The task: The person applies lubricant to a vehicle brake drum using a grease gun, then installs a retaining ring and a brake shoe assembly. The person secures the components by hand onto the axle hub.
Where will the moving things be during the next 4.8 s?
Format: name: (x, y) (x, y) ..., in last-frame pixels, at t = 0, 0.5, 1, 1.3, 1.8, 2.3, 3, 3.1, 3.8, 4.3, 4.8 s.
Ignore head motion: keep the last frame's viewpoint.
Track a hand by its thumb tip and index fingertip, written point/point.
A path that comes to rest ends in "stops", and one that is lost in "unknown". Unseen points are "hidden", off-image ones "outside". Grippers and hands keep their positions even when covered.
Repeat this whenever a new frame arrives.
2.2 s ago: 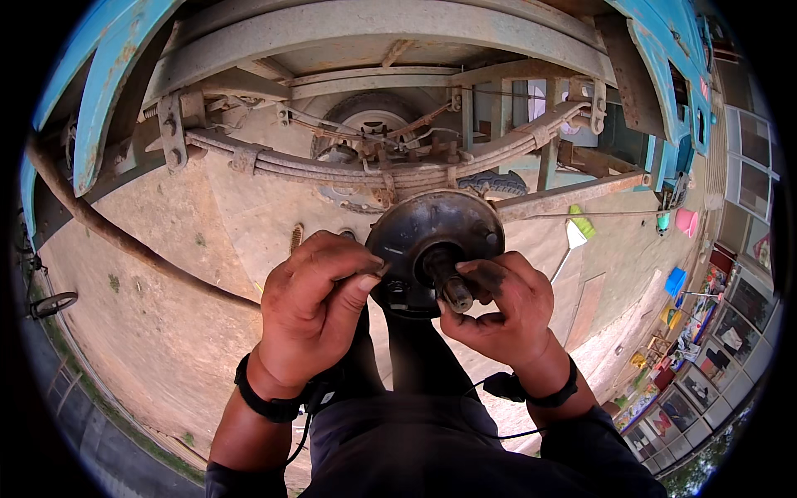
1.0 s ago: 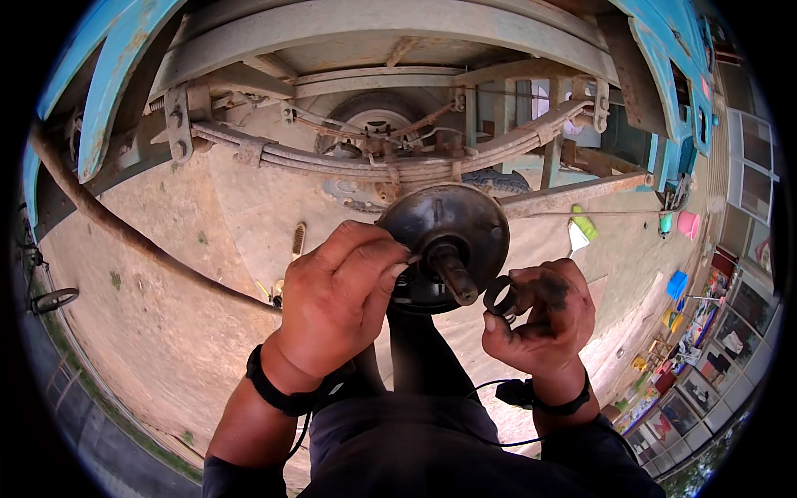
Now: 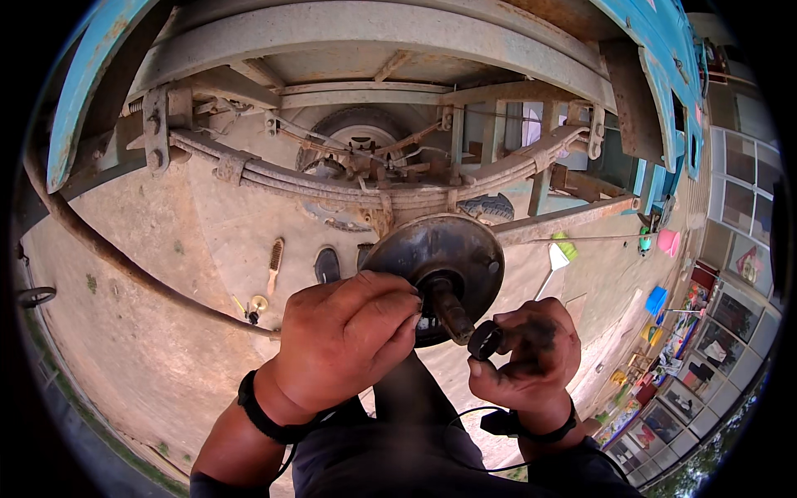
dark metal retaining ring: (484, 340) (484, 337) (485, 333) (486, 334) (488, 331) (474, 336) (455, 322) (455, 319) (449, 313) (456, 323) (459, 326)
left hand: (402, 313)/(411, 302) (411, 318)/(427, 303) (401, 321)/(425, 304) (403, 318)/(429, 304) (401, 320)/(428, 300) (398, 313)/(431, 293) (389, 306)/(409, 290) (395, 307)/(413, 290) (412, 321)/(420, 300) (410, 316)/(421, 293) (403, 313)/(426, 289)
right hand: (460, 356)/(508, 324) (459, 352)/(503, 320) (458, 351)/(505, 320) (459, 350)/(504, 323) (460, 349)/(512, 324) (448, 350)/(504, 321) (439, 332)/(479, 324) (437, 330)/(477, 317) (438, 326)/(453, 296) (437, 325)/(455, 301) (444, 334)/(483, 327)

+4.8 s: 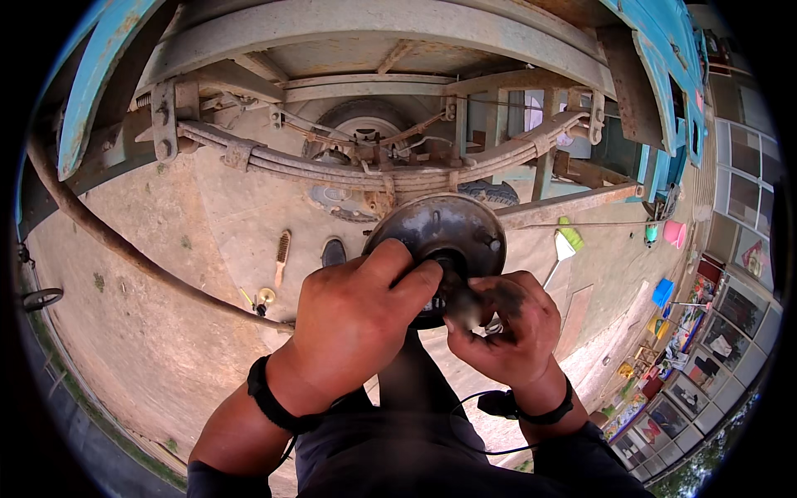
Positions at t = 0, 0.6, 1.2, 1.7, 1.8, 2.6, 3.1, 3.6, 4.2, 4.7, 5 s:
dark metal retaining ring: (461, 304) (459, 300) (443, 276) stops
left hand: (407, 294)/(429, 270) (392, 275)/(405, 260) (374, 280)/(375, 267) (403, 292)/(415, 279) (410, 289)/(423, 277) (399, 285)/(418, 270) (418, 299)/(425, 276) (412, 303)/(421, 275) (403, 292)/(407, 277) (332, 303)/(335, 286) (311, 314)/(310, 296)
right hand: (448, 316)/(485, 307) (440, 308)/(470, 289) (448, 298)/(462, 258) (444, 297)/(462, 263) (445, 302)/(462, 267) (448, 302)/(464, 274) (452, 309)/(469, 273) (466, 315)/(491, 302) (470, 321)/(487, 296) (448, 307)/(477, 294) (451, 297)/(457, 274)

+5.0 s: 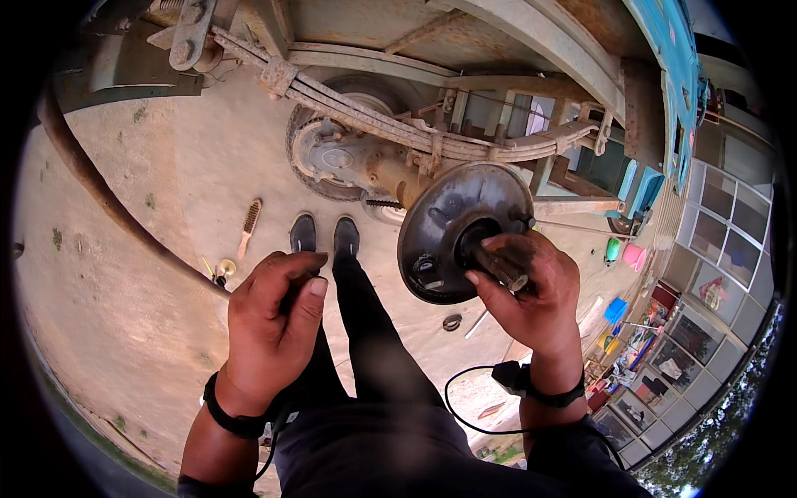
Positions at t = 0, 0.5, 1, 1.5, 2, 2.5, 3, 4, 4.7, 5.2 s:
left hand: (316, 282)/(317, 260) (303, 295)/(306, 276) (295, 302)/(295, 283) (304, 302)/(302, 280) (370, 238)/(370, 211) (388, 234)/(380, 196) (439, 234)/(455, 204) (358, 333)/(366, 309) (346, 375)/(335, 358) (334, 359)/(319, 335)
right hand: (470, 274)/(487, 249) (476, 276)/(485, 244) (481, 274)/(491, 243) (481, 286)/(500, 246) (471, 353)/(498, 315) (442, 391)/(471, 377) (463, 392)/(495, 381) (468, 382)/(484, 356) (482, 358)/(481, 351) (491, 360)/(489, 351)

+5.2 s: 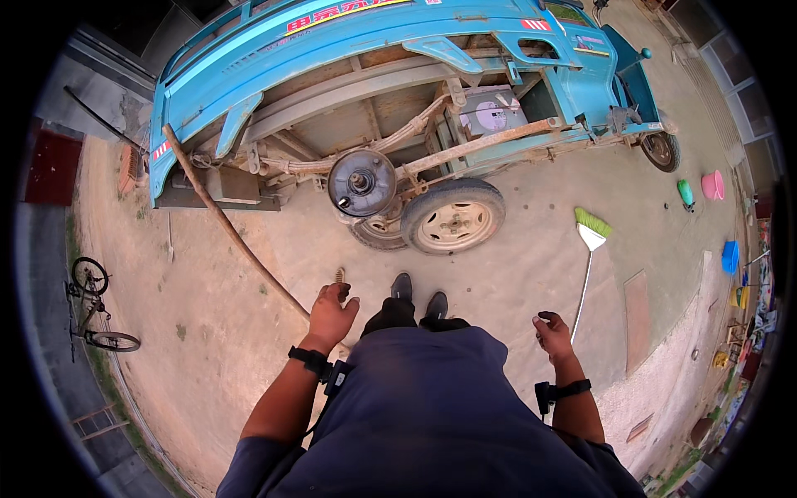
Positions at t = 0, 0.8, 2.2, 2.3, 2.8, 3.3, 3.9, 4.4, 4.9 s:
rusty brake shoe assembly: (545, 333) (545, 333) (545, 333) (545, 333) (534, 334) (549, 341) (603, 352) (581, 345) (506, 339)
left hand: (355, 300)/(347, 288) (365, 286)/(361, 272) (529, 318)/(529, 310) (531, 319)/(531, 311) (526, 327)/(525, 320) (532, 327)/(529, 320) (596, 322)/(593, 334) (575, 337)/(571, 328) (486, 342)/(483, 320)
right hand: (533, 319)/(537, 316) (513, 372)/(519, 371) (546, 363)/(547, 366) (544, 354)/(543, 358) (533, 341)/(535, 346) (548, 344)/(547, 346) (607, 362)/(601, 361) (594, 354)/(592, 348) (534, 349)/(534, 338)

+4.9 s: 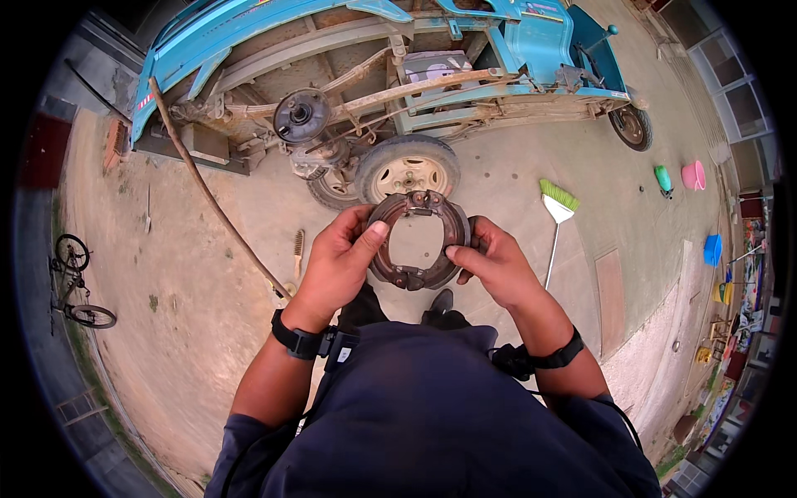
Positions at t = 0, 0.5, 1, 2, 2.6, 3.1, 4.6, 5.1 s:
rusty brake shoe assembly: (417, 239) (290, 184) (279, 158) (274, 180) (277, 177) (289, 190) (280, 182) (289, 141)
left hand: (382, 224)/(386, 211) (253, 175)/(264, 169) (239, 154)/(255, 152) (235, 169)/(250, 161) (244, 169)/(250, 164) (261, 179)/(268, 178) (258, 176)/(261, 173) (278, 130)/(274, 127)
right hand: (448, 249)/(451, 242) (318, 187)/(331, 182) (307, 157)/(319, 151) (298, 177)/(311, 179) (302, 179)/(316, 179) (314, 189)/(324, 192) (301, 182)/(318, 180) (307, 144)/(322, 157)

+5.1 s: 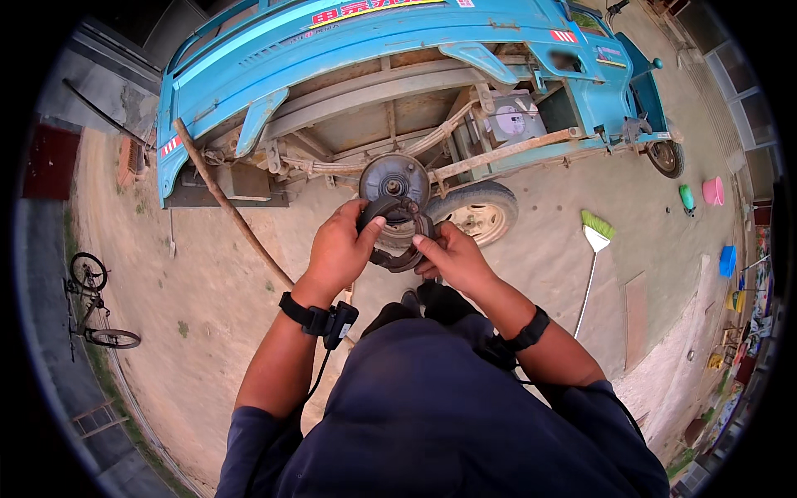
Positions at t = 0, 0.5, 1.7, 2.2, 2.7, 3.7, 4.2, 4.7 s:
rusty brake shoe assembly: (395, 233) (399, 190) (398, 194) stops
left hand: (381, 220)/(368, 208) (388, 174)/(379, 165) (384, 181)/(378, 167) (386, 175)/(377, 167) (391, 175)/(381, 166) (393, 177)/(388, 162) (391, 184)/(390, 163) (379, 176)/(377, 160)
right hand: (415, 236)/(426, 244) (415, 198)/(422, 212) (415, 208)/(431, 206) (412, 202)/(428, 198) (404, 199)/(424, 190) (416, 212)/(429, 200) (419, 214)/(430, 201) (422, 218)/(433, 209)

